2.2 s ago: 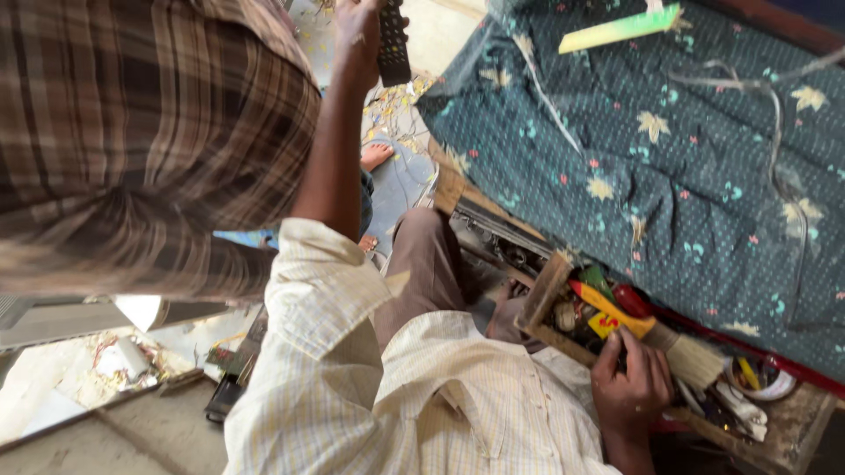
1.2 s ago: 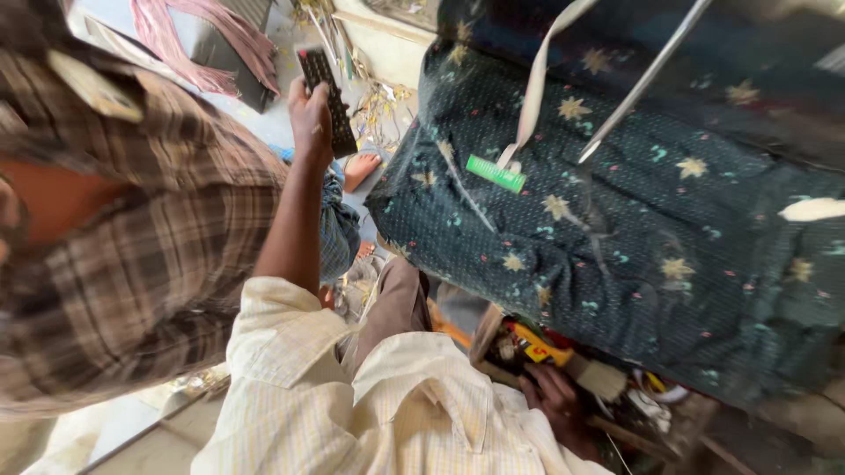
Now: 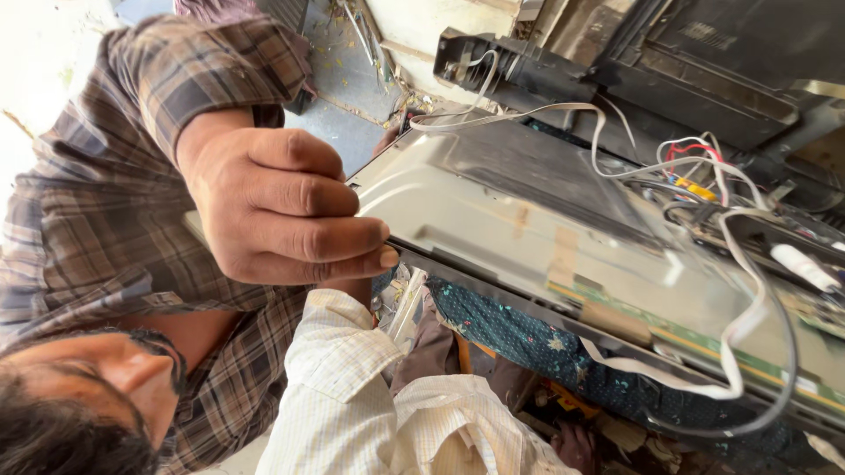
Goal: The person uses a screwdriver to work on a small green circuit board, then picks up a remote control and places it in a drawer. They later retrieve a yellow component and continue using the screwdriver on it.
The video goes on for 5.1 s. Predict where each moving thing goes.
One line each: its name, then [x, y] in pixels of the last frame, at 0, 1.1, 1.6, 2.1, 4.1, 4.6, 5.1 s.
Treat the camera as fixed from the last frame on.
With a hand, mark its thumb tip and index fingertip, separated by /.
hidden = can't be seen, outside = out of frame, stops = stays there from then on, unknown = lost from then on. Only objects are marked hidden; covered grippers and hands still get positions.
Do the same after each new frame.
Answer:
right hand: [543, 421]/[552, 405] [553, 443]/[561, 429] stops

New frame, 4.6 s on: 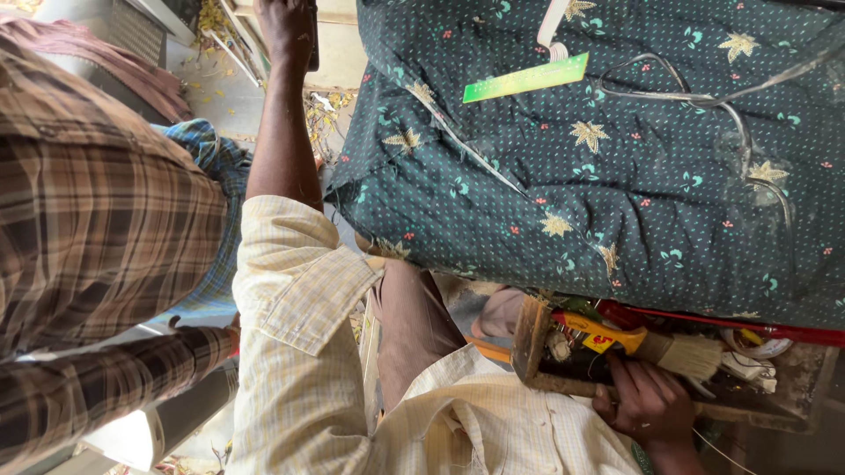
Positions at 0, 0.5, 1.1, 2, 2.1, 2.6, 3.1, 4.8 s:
black and grey remote control: hidden [327, 17] [314, 11] [289, 70] [283, 82] [282, 134] [287, 159] hidden
right hand: [601, 379]/[614, 352] [598, 384]/[614, 356] [589, 390]/[612, 357] [592, 400]/[615, 371] [592, 402]/[616, 375] [598, 410]/[620, 386] [612, 402]/[631, 377] [616, 380]/[629, 354]

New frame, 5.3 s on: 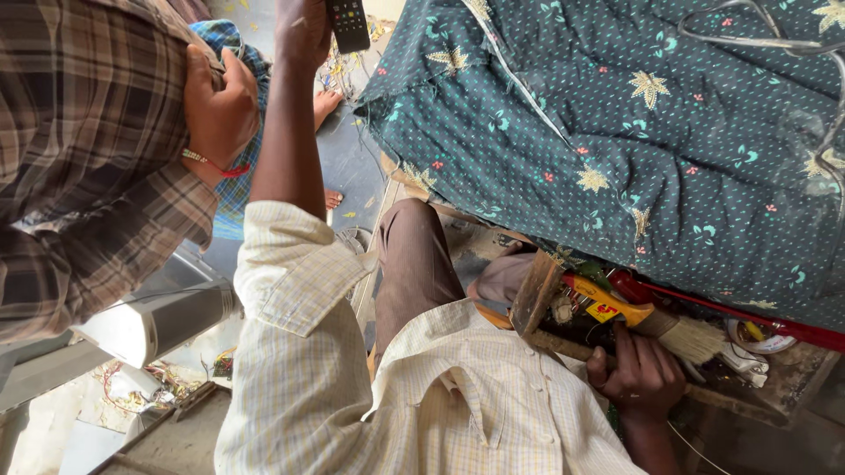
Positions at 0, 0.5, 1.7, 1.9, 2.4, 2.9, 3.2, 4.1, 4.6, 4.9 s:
black and grey remote control: hidden outside outside outside outside [308, 215] [433, 289] [549, 349] [543, 355] [531, 367]
wooden tool drawer: [667, 336] [667, 336] [667, 336] [667, 336] [667, 336] [667, 336] [667, 336] [667, 336] [667, 336] [666, 370]
right hand: [603, 341]/[620, 321] [596, 345]/[615, 324] [581, 350]/[608, 330] [582, 351]/[609, 332] [585, 357]/[610, 340] [603, 350]/[622, 336] [619, 351]/[644, 341] [599, 379]/[631, 368] [584, 381]/[618, 369] [571, 400]/[602, 385]

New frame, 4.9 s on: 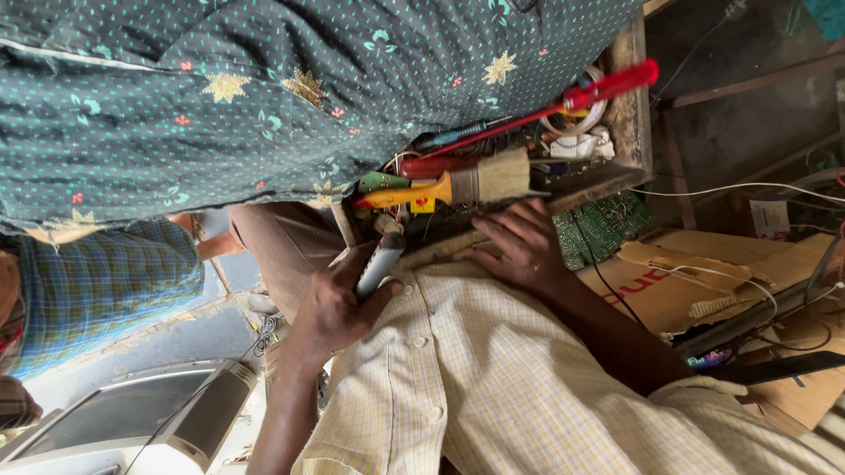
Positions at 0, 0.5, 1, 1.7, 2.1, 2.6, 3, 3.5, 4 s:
black and grey remote control: [379, 265] [380, 264] [470, 166] [407, 97] [395, 88] [390, 86] [391, 88] [385, 89] [374, 96]
teal floral cloth: [264, 99] [264, 99] [252, 117] [223, 96] [231, 90] [237, 82] [235, 71] [225, 96] [209, 95]
long red screwdriver: [554, 108] [551, 121] [571, 161] stops
left hand: [396, 287]/[383, 240] [400, 288]/[392, 240] [485, 208]/[474, 191] [448, 100]/[436, 41] [435, 85]/[435, 46] [433, 79]/[431, 47] [431, 79]/[428, 52] [421, 74]/[421, 43] [407, 81]/[405, 42]
right hand: [465, 254]/[478, 219] [527, 117]/[584, 75] [631, 38]/[615, 34] [461, 130]/[496, 89] [492, 107]/[493, 99] [567, 108]/[573, 90] [602, 56]/[601, 36] [596, 56]/[585, 48] [413, 157]/[412, 131]

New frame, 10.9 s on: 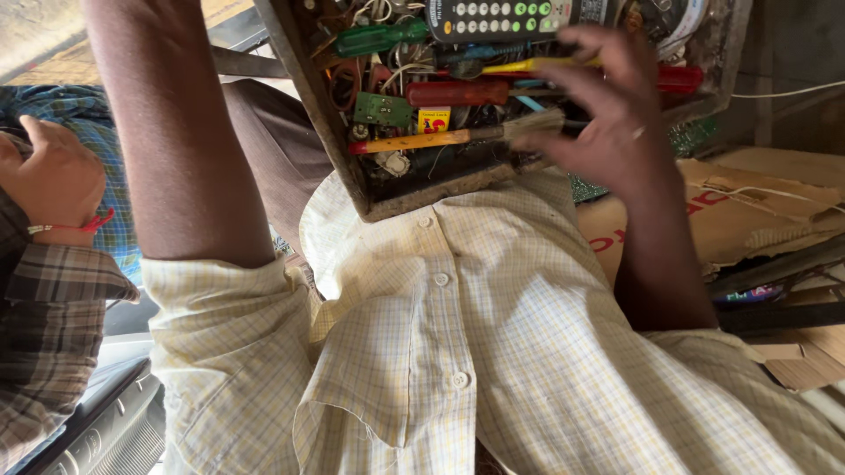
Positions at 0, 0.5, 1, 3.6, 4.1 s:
yellow-handled paintbrush: [469, 135] [559, 14] outside stops
dark remote with white and green buttons: [515, 16] [515, 16] [515, 16] [515, 16] outside
right hand: [521, 139]/[545, 74] [610, 29]/[629, 7] outside [509, 102]/[505, 74] outside

